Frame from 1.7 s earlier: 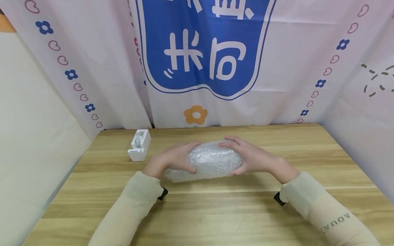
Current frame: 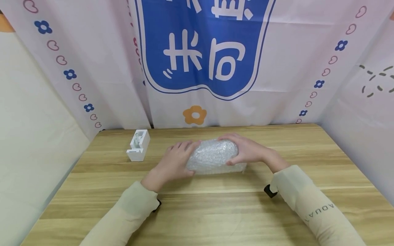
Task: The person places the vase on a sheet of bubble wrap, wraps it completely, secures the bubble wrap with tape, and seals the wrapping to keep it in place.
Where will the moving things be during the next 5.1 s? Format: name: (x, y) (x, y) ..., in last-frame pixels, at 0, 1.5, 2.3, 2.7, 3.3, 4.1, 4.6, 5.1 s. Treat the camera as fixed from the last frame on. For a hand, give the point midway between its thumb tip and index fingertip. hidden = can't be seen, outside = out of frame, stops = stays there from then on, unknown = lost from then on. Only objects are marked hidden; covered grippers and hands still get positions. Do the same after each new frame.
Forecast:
right hand: (217, 151) (219, 149) (219, 146) (221, 144) (219, 142) (216, 151) (217, 150) (217, 148)

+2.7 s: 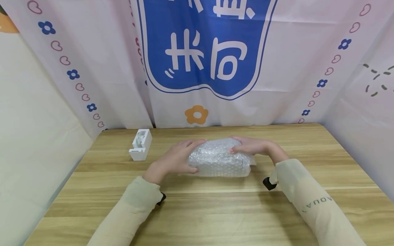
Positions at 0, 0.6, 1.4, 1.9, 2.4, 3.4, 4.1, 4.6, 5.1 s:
left hand: (197, 155) (198, 154) (198, 153) (200, 153) (200, 151) (197, 149) (197, 146) (196, 145) (195, 143)
right hand: (223, 144) (221, 142) (218, 151) (219, 150) (219, 147) (219, 147) (214, 151) (212, 150) (210, 151)

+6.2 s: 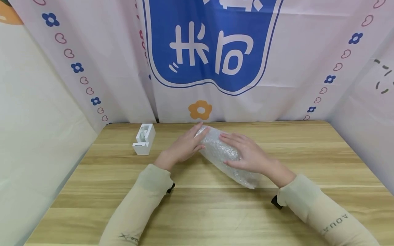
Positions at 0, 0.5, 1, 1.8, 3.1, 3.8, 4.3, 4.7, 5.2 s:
left hand: (202, 137) (200, 137) (187, 132) (158, 119) (131, 140) stops

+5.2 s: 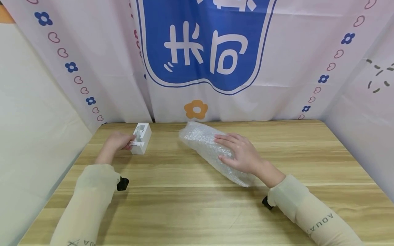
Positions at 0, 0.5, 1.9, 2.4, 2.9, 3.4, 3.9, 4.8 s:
left hand: (129, 140) (128, 140) (127, 145) (128, 149) (127, 148) (127, 144) stops

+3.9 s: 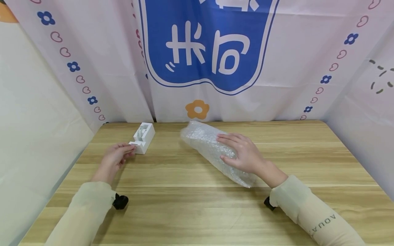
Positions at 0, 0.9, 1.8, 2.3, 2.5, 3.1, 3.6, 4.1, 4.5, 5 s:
strip of clear tape: hidden hidden hidden hidden hidden (134, 145) (136, 146) (135, 146) (141, 145) (156, 140)
left hand: (129, 145) (128, 144) (131, 145) (124, 146) (124, 146) (131, 145) (133, 147) (131, 145) (136, 145) (152, 139)

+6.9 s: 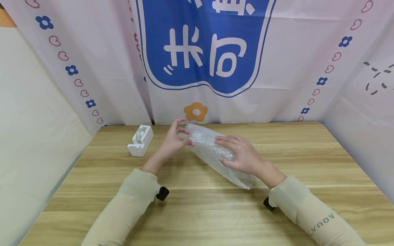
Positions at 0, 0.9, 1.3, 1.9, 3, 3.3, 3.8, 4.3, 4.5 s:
left hand: (184, 130) (187, 129) (187, 131) (189, 140) stops

